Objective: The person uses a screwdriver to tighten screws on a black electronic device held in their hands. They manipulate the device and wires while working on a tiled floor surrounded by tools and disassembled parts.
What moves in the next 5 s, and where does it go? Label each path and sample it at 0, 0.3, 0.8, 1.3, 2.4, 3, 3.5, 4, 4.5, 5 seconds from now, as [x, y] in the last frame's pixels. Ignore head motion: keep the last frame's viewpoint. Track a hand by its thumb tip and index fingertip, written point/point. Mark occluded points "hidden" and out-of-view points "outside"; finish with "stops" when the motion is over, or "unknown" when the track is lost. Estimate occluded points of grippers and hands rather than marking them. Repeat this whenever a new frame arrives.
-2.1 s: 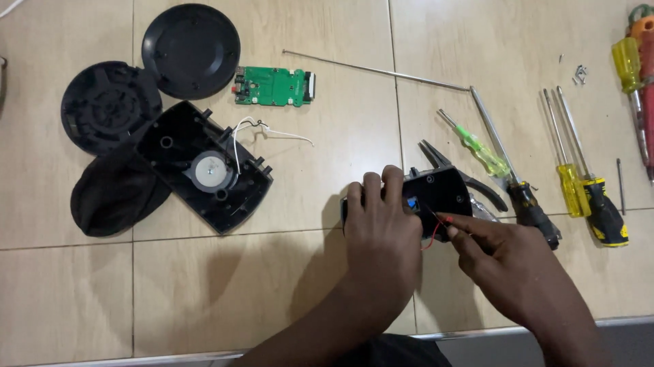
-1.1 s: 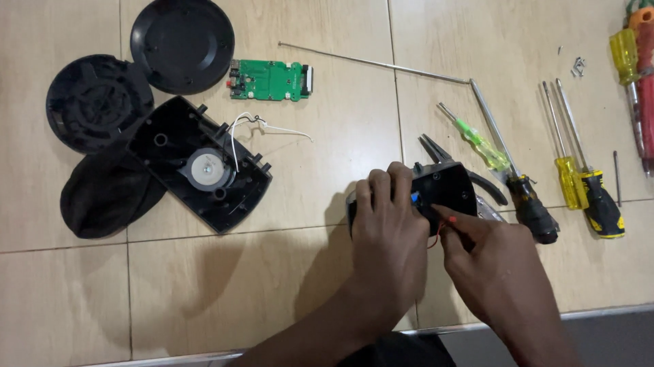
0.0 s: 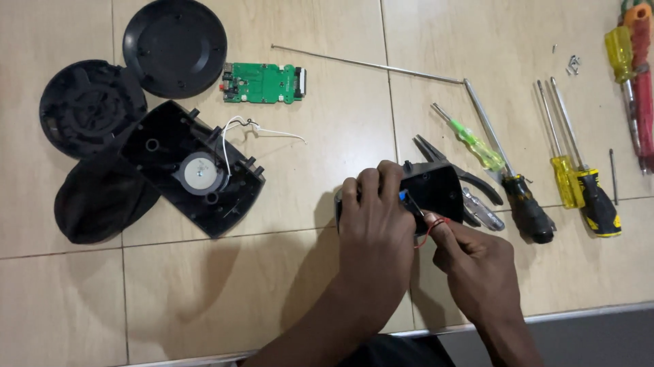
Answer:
thin metal pry tool: [421, 214] [429, 203] [428, 215] [433, 216] [421, 211] [427, 220] [424, 214] [426, 219] [431, 214] [430, 215]
left hand: [394, 212]/[390, 219] [404, 227]/[396, 235] [425, 242]/[396, 232] [398, 233]/[392, 231] [397, 221]/[386, 198] [388, 204]/[388, 195] [390, 202]/[389, 195] [396, 220]/[390, 207] [396, 216]/[393, 216] [398, 218]/[394, 209]
right hand: [434, 219]/[416, 230] [438, 217]/[424, 229] [446, 225]/[433, 229] [449, 227]/[435, 223] [430, 220]/[424, 226] [423, 236]/[426, 214] [433, 231]/[425, 210] [440, 235]/[432, 224] [453, 235]/[430, 214] [448, 234]/[431, 217]

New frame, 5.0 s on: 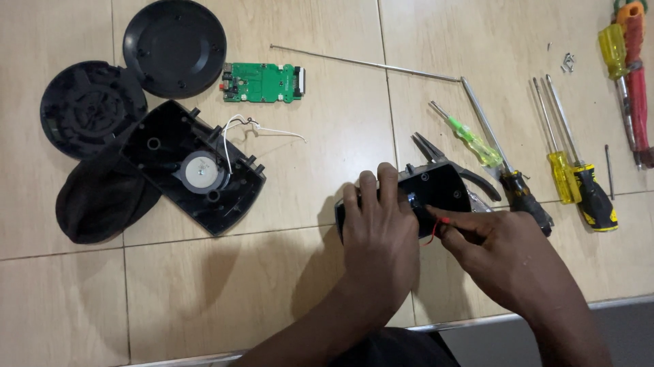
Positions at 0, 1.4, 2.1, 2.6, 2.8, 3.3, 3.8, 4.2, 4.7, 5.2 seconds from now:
black plastic casing with blue battery: [417, 199] [417, 199] [415, 204] [418, 207] [418, 206] [419, 206] [420, 206] [422, 208] [424, 212] [433, 215]
thin metal pry tool: [429, 211] [426, 217] [443, 223] [433, 220] [431, 218] [432, 217] [433, 218] [432, 219] [430, 221] [435, 223]
left hand: [397, 215]/[393, 206] [398, 208]/[395, 214] [403, 238]/[396, 230] [403, 235]/[395, 217] [398, 224]/[393, 208] [399, 214]/[396, 215] [400, 220]/[398, 220] [405, 222]/[396, 218] [407, 214]/[401, 223] [409, 204]/[403, 229]
right hand: [447, 230]/[429, 214] [439, 220]/[425, 204] [460, 238]/[442, 217] [450, 233]/[433, 223] [448, 234]/[435, 224] [444, 233]/[433, 221] [447, 233]/[438, 221] [455, 241]/[436, 218] [452, 240]/[443, 230] [450, 240]/[446, 231]

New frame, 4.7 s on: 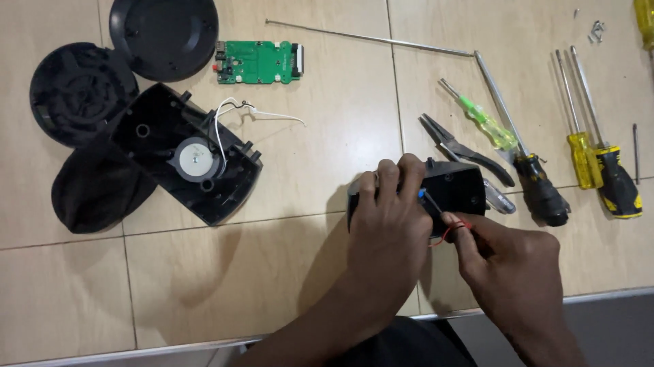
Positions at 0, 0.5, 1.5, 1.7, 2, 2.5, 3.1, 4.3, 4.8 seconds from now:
black plastic casing with blue battery: [431, 200] [440, 203] [436, 196] [419, 195] [426, 205] [422, 212] [430, 206] [437, 208] [441, 212]
thin metal pry tool: [437, 208] [443, 210] [440, 204] [435, 204] [448, 213] [442, 221] [441, 214] stops
left hand: [413, 202]/[406, 211] [414, 192]/[408, 218] [421, 223]/[413, 210] [415, 246]/[394, 210] [401, 231]/[397, 233] [416, 252]/[397, 247] [429, 225]/[402, 207] [408, 255]/[404, 227] [421, 257]/[403, 239]
right hand: [461, 228]/[451, 218] [459, 229]/[455, 219] [460, 221]/[455, 214] [449, 218]/[443, 211] [461, 233]/[453, 212] [458, 233]/[442, 221] [463, 235]/[443, 214] [454, 221]/[433, 212] [458, 221]/[431, 203]

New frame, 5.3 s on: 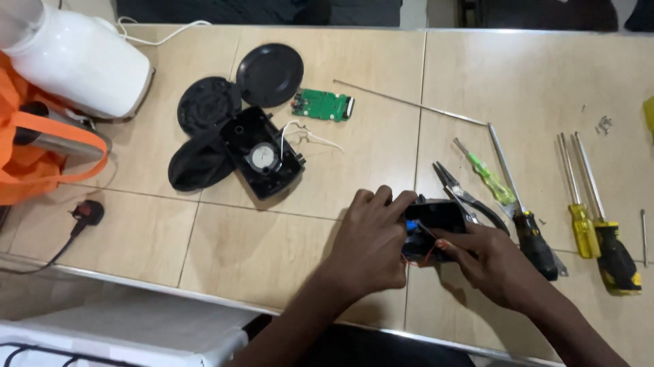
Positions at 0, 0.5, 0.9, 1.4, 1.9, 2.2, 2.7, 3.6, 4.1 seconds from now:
thin metal pry tool: [432, 234] [431, 232] [425, 238] [440, 233] [437, 232] [440, 226] [468, 229] [446, 231] [445, 230]
left hand: [402, 266]/[396, 239] [403, 262]/[395, 243] [392, 261]/[393, 235] [404, 266]/[396, 235] [406, 260]/[401, 247] [407, 259]/[403, 247] [448, 241]/[401, 219] [415, 261]/[412, 230] [419, 256]/[412, 229]
right hand: [444, 246]/[426, 231] [446, 245]/[426, 232] [444, 250]/[421, 235] [453, 241]/[438, 239] [449, 241]/[442, 236] [452, 236]/[443, 234] [482, 252]/[474, 240] [452, 238]/[455, 240] [451, 237]/[447, 235]

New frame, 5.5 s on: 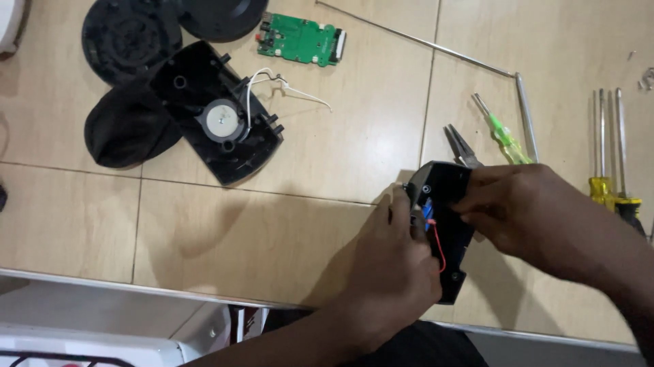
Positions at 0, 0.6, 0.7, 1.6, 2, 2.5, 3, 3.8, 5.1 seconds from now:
black plastic casing with blue battery: [439, 228] [450, 219] [451, 219] [432, 223] [429, 215] [450, 211] [451, 218] [454, 215] [452, 212]
thin metal pry tool: [452, 208] [478, 216] [483, 217] [519, 267] [515, 266] [504, 246] [493, 241] [513, 220] [542, 246]
left hand: [429, 257]/[425, 221] [433, 251]/[419, 201] [435, 252]/[425, 196] [431, 235]/[426, 211] [415, 246]/[418, 214] [447, 228]/[428, 202] [452, 217]/[429, 205] [437, 223]/[421, 226] [421, 228]/[432, 201]
right hand: [465, 219]/[452, 221] [497, 220]/[494, 210] [489, 221]/[495, 212] [512, 259]/[494, 241] [521, 273]/[496, 248] [531, 268]/[482, 254] [545, 270]/[483, 257] [602, 216]/[542, 228] [576, 244]/[537, 228]

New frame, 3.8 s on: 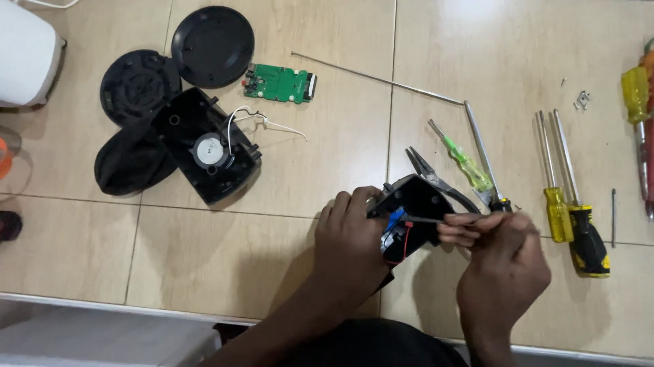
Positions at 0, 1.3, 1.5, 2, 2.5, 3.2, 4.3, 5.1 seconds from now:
black plastic casing with blue battery: [407, 222] [408, 221] [409, 220] [398, 221] [402, 225] [403, 234] [395, 230] [411, 222]
thin metal pry tool: [450, 221] [469, 240] [472, 241] [468, 240] [518, 268] [537, 201] [503, 197] [503, 197]
flat metal blade: hidden hidden hidden hidden hidden hidden [521, 271] [461, 217]
left hand: [393, 231]/[379, 234] [383, 238]/[390, 212] [377, 247]/[395, 211] [358, 248]/[377, 177] [384, 256]/[378, 182] [397, 276]/[400, 216] [425, 300]/[396, 208] [399, 244]/[404, 208]
right hand: [521, 212]/[479, 228] [495, 236]/[472, 227] [495, 236]/[472, 227] [491, 232]/[470, 222] [558, 277]/[530, 258] [555, 233]/[550, 219] [521, 252]/[518, 274] [485, 247]/[471, 228]

